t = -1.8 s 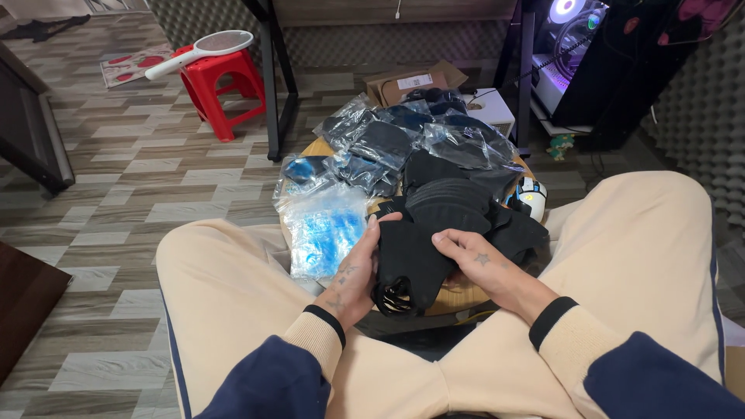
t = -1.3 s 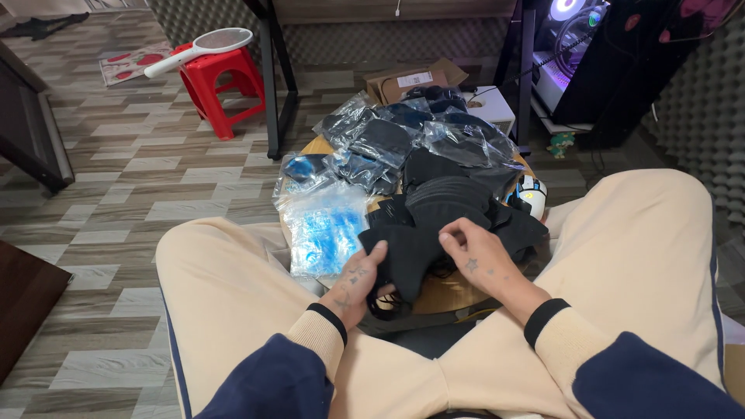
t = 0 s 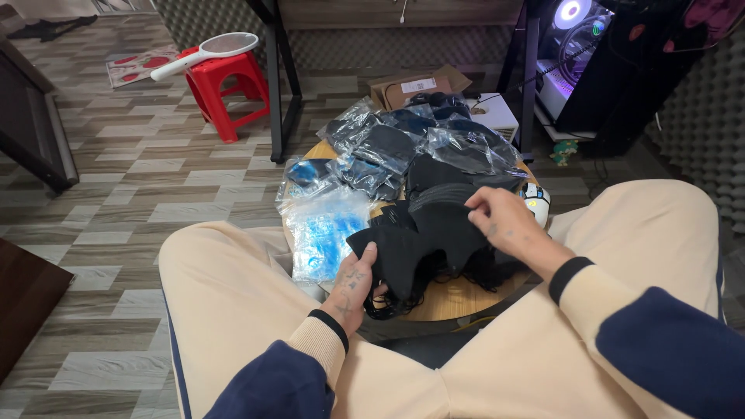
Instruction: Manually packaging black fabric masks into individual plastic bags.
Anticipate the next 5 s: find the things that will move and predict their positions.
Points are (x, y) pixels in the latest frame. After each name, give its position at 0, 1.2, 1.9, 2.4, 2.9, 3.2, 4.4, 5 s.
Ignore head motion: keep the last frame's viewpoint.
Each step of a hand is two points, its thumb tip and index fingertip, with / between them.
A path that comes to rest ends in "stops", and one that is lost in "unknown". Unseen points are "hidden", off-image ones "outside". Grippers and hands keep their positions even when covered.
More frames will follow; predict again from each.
stack of black fabric masks: (393, 258) (410, 267) (412, 266) (395, 263) (394, 255) (394, 257) (403, 264) (414, 262)
black fabric mask: (452, 230) (417, 256) hidden hidden hidden hidden hidden hidden
black fabric mask: hidden hidden hidden (446, 215) (446, 215) (446, 215) (406, 255) (416, 256)
left hand: (372, 239)/(362, 246) (388, 219)/(388, 242) (375, 217)/(402, 215) (372, 237)/(366, 248) (374, 233)/(362, 241) (375, 234)/(362, 242) (394, 228)/(383, 231) (393, 221)/(396, 237)
right hand: (474, 218)/(471, 207) (438, 242)/(443, 233) (437, 238)/(429, 250) (444, 244)/(445, 238) (451, 246)/(450, 229) (451, 241)/(450, 230) (433, 237)/(430, 231) (439, 236)/(442, 223)

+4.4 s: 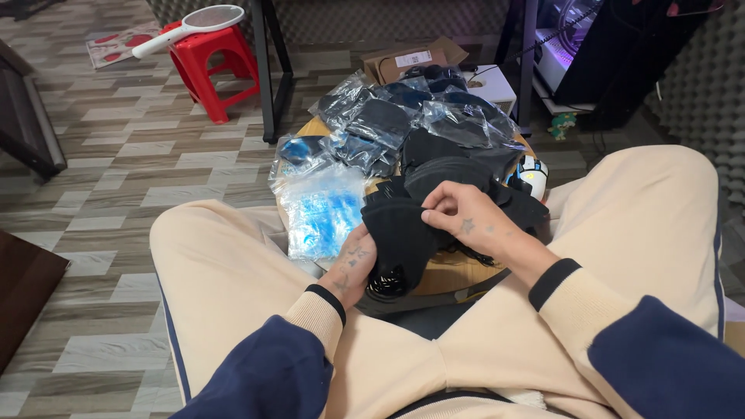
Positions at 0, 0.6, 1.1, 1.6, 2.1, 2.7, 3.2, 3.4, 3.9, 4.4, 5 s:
stack of black fabric masks: (398, 244) (409, 242) (407, 231) (405, 237) (389, 238) (389, 238) (385, 233) (384, 236) (399, 248) (408, 246) (406, 239)
black fabric mask: hidden hidden hidden hidden (440, 191) (447, 196) (454, 198) (419, 236) (405, 239) (412, 243) hidden
left hand: (388, 208)/(378, 212) (387, 201)/(391, 218) (364, 185)/(389, 182) (389, 211)/(387, 220) (372, 215)/(364, 224) (375, 217)/(365, 225) (370, 213)/(362, 222) (374, 212)/(367, 220) (392, 229)/(387, 221) (379, 197)/(381, 218) (363, 191)/(393, 187)
right hand: (428, 217)/(425, 211) (434, 216)/(437, 204) (435, 208)/(432, 222) (433, 208)/(435, 209) (452, 213)/(451, 200) (481, 178)/(480, 168) (482, 173)/(478, 167) (445, 208)/(434, 207) (436, 222)/(440, 218) (440, 225)/(446, 214) (434, 219)/(429, 232)

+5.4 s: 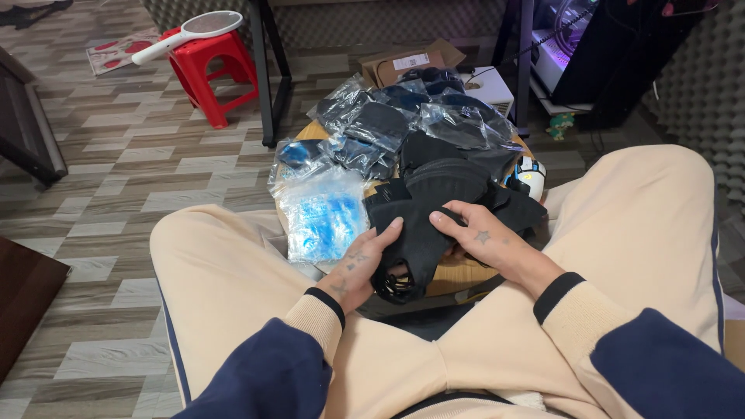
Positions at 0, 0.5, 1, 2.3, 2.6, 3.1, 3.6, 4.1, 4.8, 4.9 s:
stack of black fabric masks: (410, 242) (388, 237) (388, 237) (405, 248) (411, 247) (414, 246) (409, 241) (409, 250) (387, 237) (387, 237)
black fabric mask: hidden (437, 196) (438, 199) (413, 242) (415, 244) hidden hidden hidden hidden hidden
left hand: (397, 214)/(402, 224) (372, 216)/(361, 225) (373, 215)/(363, 223) (400, 220)/(395, 222) (396, 217)/(394, 227) (397, 209)/(391, 226) (369, 193)/(395, 192) (393, 221)/(388, 234) (370, 211)/(361, 225) (370, 211)/(361, 225)
right hand: (432, 216)/(430, 224) (446, 215)/(450, 203) (453, 206)/(458, 198) (446, 227)/(449, 220) (447, 231)/(449, 224) (439, 228)/(443, 224) (435, 223)/(430, 232) (435, 229)/(437, 229) (443, 223)/(447, 205) (444, 220)/(449, 202)

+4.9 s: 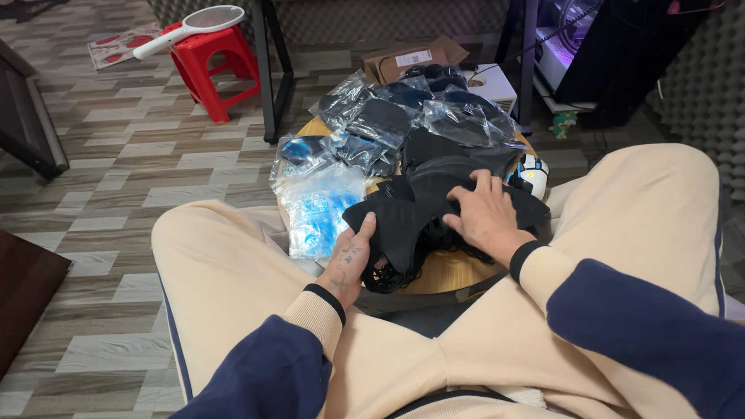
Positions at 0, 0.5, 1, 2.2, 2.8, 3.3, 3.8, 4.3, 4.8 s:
stack of black fabric masks: (390, 235) (389, 232) (397, 238) (424, 227) (438, 209) (439, 210) (460, 165) (456, 173) (450, 168)
clear plastic bag: hidden hidden hidden (333, 217) (333, 217) (336, 218) (376, 220) (410, 217) (422, 198)
black fabric mask: (440, 191) (452, 200) (405, 236) hidden hidden hidden hidden hidden hidden
left hand: (373, 209)/(364, 223) (375, 206)/(364, 218) (390, 207)/(378, 212) (404, 214)/(394, 207) (323, 213)/(301, 212) (320, 201)/(311, 196) (371, 186)/(364, 186) (415, 208)/(402, 201) (425, 175)/(414, 177)
right hand: (447, 218)/(452, 201) (480, 177)/(475, 170) (432, 210)/(426, 205) (430, 200)/(444, 198) (447, 205)/(468, 196) (447, 211)/(460, 198) (474, 166)/(478, 151) (467, 178)/(466, 161) (462, 175)/(473, 151)

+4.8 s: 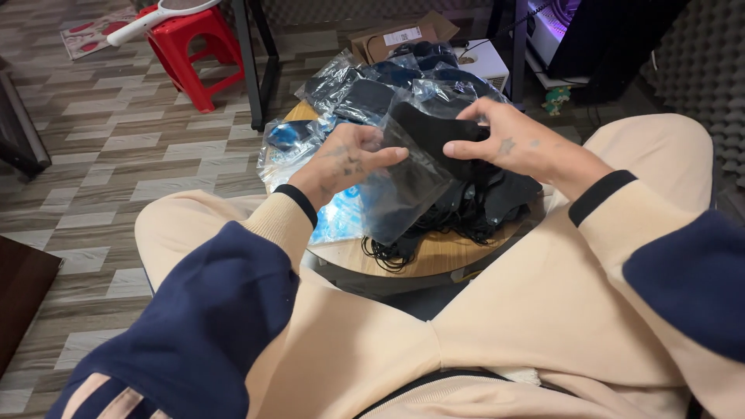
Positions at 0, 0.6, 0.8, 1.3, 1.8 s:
stack of black fabric masks: (433, 149) (422, 167) (419, 161) (405, 161) (421, 132)
clear plastic bag: (402, 180) (417, 166) (414, 162) (403, 157) (421, 123)
left hand: (406, 157)/(396, 159) (404, 117)/(370, 94) (408, 159)/(384, 158) (390, 156)/(380, 160) (383, 135)/(390, 148)
right hand: (445, 156)/(457, 130) (441, 168)/(443, 157) (448, 159)/(455, 142) (466, 150)/(464, 152) (435, 179)/(435, 181)

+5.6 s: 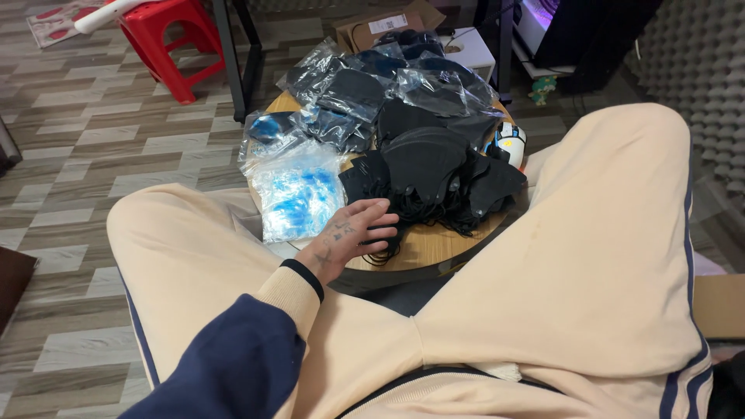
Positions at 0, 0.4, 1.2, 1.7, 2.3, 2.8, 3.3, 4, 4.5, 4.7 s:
black fabric mask: (424, 165) (424, 165) (424, 165) (424, 175) (384, 222) (375, 220) (373, 221) (359, 210) (373, 221) (373, 222)
black fabric mask: hidden hidden hidden hidden (423, 162) (423, 162) (417, 169) (399, 205) (384, 214) (384, 215)
left hand: (383, 202)/(382, 205) (369, 211)/(372, 211) (367, 214)/(372, 216) (372, 204)/(368, 203) (377, 202)/(366, 212) (369, 207)/(351, 205) (367, 207)/(350, 206) (354, 187)/(350, 200) (346, 166)/(363, 191) (351, 172)/(360, 197)

